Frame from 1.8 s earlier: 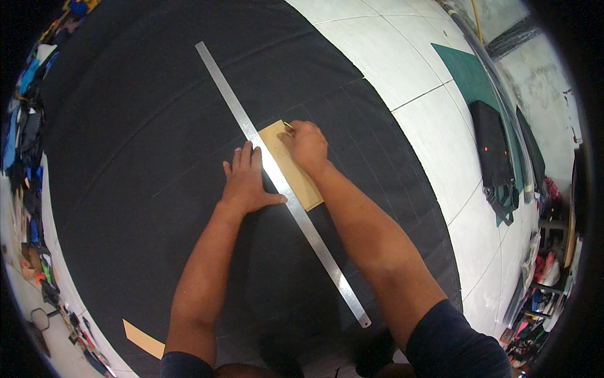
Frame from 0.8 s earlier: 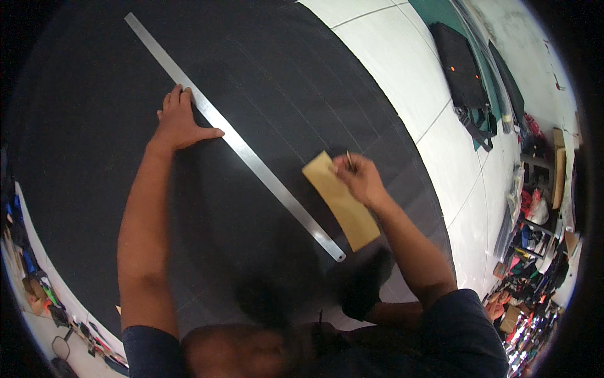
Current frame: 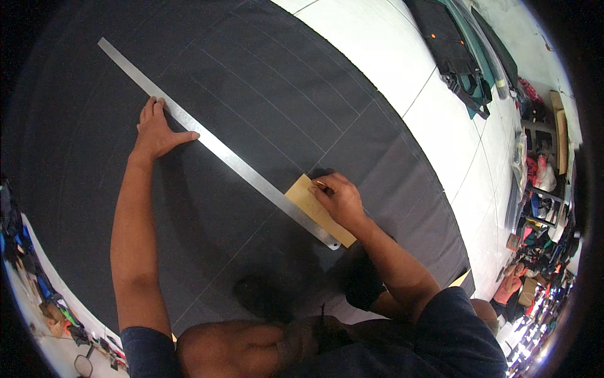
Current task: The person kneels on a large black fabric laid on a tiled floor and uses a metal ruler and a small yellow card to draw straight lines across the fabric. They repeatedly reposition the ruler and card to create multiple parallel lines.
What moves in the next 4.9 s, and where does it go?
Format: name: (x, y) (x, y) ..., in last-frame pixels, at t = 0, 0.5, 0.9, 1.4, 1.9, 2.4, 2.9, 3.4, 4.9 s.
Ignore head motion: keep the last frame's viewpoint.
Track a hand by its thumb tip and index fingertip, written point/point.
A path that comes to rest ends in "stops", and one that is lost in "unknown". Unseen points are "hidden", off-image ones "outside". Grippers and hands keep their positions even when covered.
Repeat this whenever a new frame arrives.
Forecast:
long metal ruler: (215, 146) (212, 144) (208, 138) (200, 127) (198, 125) (211, 134) (210, 136) (208, 137) (198, 129)
yellow rectangular card: (319, 211) (318, 211) (331, 172) (331, 172) (331, 172) (331, 172) (331, 172) (331, 172) (355, 169)
marking pencil: (322, 185) (323, 186) (355, 140) (175, 72) (162, 79) (256, 165) (299, 195) hidden hidden
right hand: (315, 191)/(316, 183) (314, 190)/(317, 183) (341, 141)/(342, 139) (174, 71)/(177, 68) (160, 80)/(160, 78) (264, 170)/(258, 165) (311, 205)/(298, 201) (186, 115)/(188, 111) (349, 160)/(362, 138)

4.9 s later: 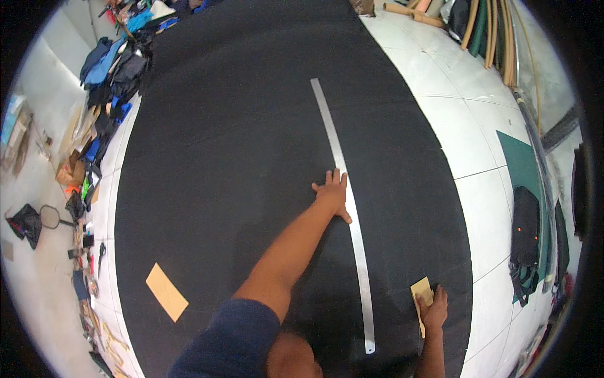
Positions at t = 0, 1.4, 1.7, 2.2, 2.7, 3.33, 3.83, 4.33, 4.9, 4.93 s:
long metal ruler: (351, 210) (344, 208) (344, 209) (342, 211) (343, 212) (336, 223) (336, 231) (335, 231) (337, 227) (337, 227)
yellow rectangular card: (422, 304) (358, 199) (358, 199) (357, 198) (359, 198) (381, 327) (374, 325) (375, 323) (393, 310) (393, 310)
marking pencil: hidden (365, 181) (364, 182) (359, 181) (363, 179) (391, 317) (380, 318) (378, 318) (418, 277) (418, 267)
left hand: (347, 224)/(342, 173) (341, 226)/(333, 175) (342, 228)/(333, 176) (339, 228)/(332, 175) (338, 227)/(332, 174) (329, 224)/(325, 169) (328, 223)/(324, 168) (327, 222)/(324, 167) (331, 228)/(326, 172) (331, 228)/(327, 173)
right hand: (421, 296)/(438, 286) (360, 184)/(365, 180) (360, 185)/(365, 178) (357, 186)/(362, 178) (359, 183)/(364, 177) (384, 317)/(388, 312) (375, 316)/(381, 308) (374, 317)/(379, 309) (424, 270)/(418, 272) (426, 258)/(416, 263)

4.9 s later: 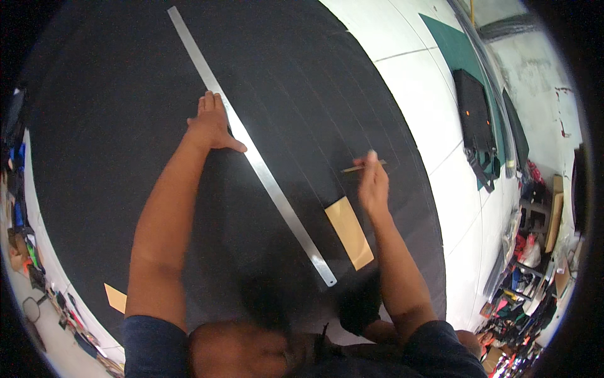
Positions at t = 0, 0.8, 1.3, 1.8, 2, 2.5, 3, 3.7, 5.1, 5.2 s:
long metal ruler: (248, 148) (244, 138) (242, 131) (252, 148) (256, 154) (251, 149) stops
marking pencil: (361, 167) (221, 75) (265, 144) (311, 216) (315, 223) (306, 179) (295, 124) (309, 227) stops
right hand: (367, 156)/(357, 162) (223, 71)/(222, 70) (251, 132)/(248, 125) (313, 225)/(309, 220) (317, 232)/(312, 227) (300, 211)/(297, 206) (285, 126)/(279, 128) (312, 231)/(309, 224) stops

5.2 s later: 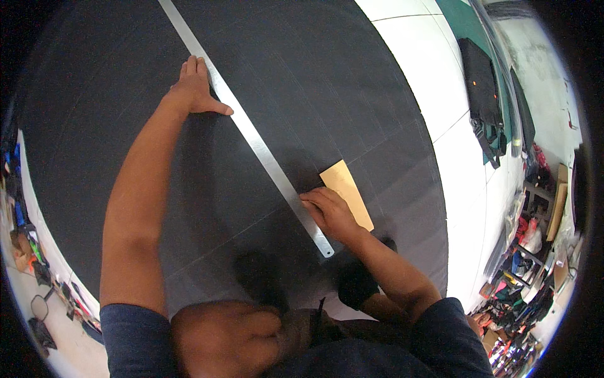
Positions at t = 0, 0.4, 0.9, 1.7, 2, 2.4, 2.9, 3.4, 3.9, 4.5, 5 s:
long metal ruler: (240, 118) (241, 118) (230, 102) (234, 112) (226, 125) (221, 125) (217, 132) (217, 129) (210, 120) (210, 114) (211, 114)
yellow rectangular card: (348, 195) (348, 195) (348, 195) (348, 195) (348, 195) (354, 194) (352, 193) (316, 167) (225, 92) (216, 92) (216, 91)
marking pencil: (305, 198) (260, 131) (206, 51) (302, 213) (290, 225) (362, 160) (346, 145) (325, 128) (233, 47) (219, 52) (222, 50)
left hand: (226, 116)/(199, 58) (228, 118)/(199, 60) (231, 122)/(201, 63) (224, 119)/(204, 59) (214, 130)/(193, 68) (212, 129)/(189, 72) (202, 96)/(179, 75) (199, 98)/(181, 81) (201, 103)/(181, 83) (201, 102)/(188, 83) (200, 101)/(190, 82)
right hand: (305, 205)/(303, 197) (282, 170)/(281, 164) (203, 51)/(204, 49) (301, 217)/(304, 199) (288, 228)/(291, 209) (344, 169)/(363, 155) (331, 177)/(352, 167) (312, 132)/(316, 121) (217, 59)/(228, 54) (212, 59)/(221, 56) (212, 57)/(220, 57)

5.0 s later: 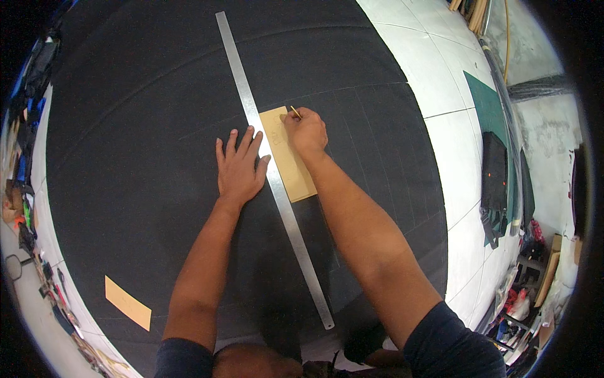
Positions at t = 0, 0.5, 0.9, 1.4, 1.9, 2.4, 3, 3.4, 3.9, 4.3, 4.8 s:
long metal ruler: (272, 173) (271, 174) (281, 190) (298, 221) hidden hidden (303, 228) (295, 223) (277, 189) (275, 187) (272, 184)
yellow rectangular card: (288, 156) (288, 156) (331, 216) (338, 293) (328, 294) (330, 294) (331, 296) (354, 281) (360, 275) stops
marking pencil: (295, 112) (295, 113) (343, 175) (352, 273) (338, 273) (340, 272) (340, 271) (367, 255) (316, 178) (263, 107) (285, 167)
left hand: (265, 157)/(259, 133) (265, 157)/(258, 134) (265, 156)/(255, 132) (268, 181)/(252, 123) unknown
right hand: (285, 116)/(291, 118) (284, 117)/(291, 116) (328, 180)/(331, 178) (342, 270)/(346, 265) (332, 273)/(333, 267) (333, 271)/(336, 266) (332, 272)/(335, 267) (361, 254)/(364, 250) (286, 126)/(286, 122) (262, 105)/(262, 103) (273, 149)/(272, 146)

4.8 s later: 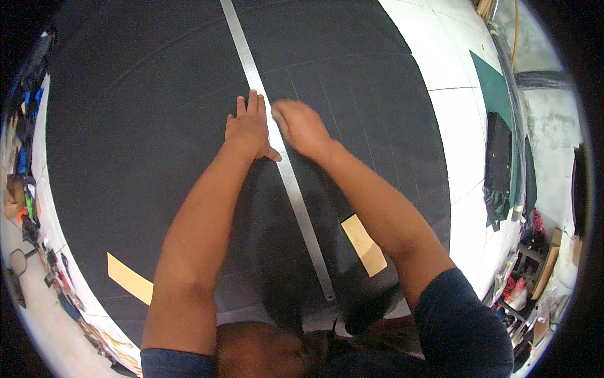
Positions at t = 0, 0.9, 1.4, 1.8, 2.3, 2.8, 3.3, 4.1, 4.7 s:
long metal ruler: (277, 142) (283, 163) (282, 157) (280, 155) (249, 163) (242, 166) (242, 171) stops
marking pencil: (290, 131) (326, 237) (269, 95) (323, 239) (305, 275) (365, 320) (464, 376) (406, 275) (371, 225)
left hand: (274, 162)/(258, 96) (271, 155)/(257, 90) (273, 158)/(258, 93) (272, 156)/(258, 91) (238, 164)/(227, 99) (232, 159)/(215, 117) (260, 284)/(254, 269) (165, 318)/(147, 304) (231, 219)/(230, 197)
right hand: (277, 113)/(276, 111) (324, 246)/(321, 241) (269, 98)/(269, 92) (310, 231)/(310, 228) (306, 276)/(300, 268) (435, 348)/(434, 325) outside/(468, 367) (423, 156)/(420, 168) (374, 230)/(374, 219)

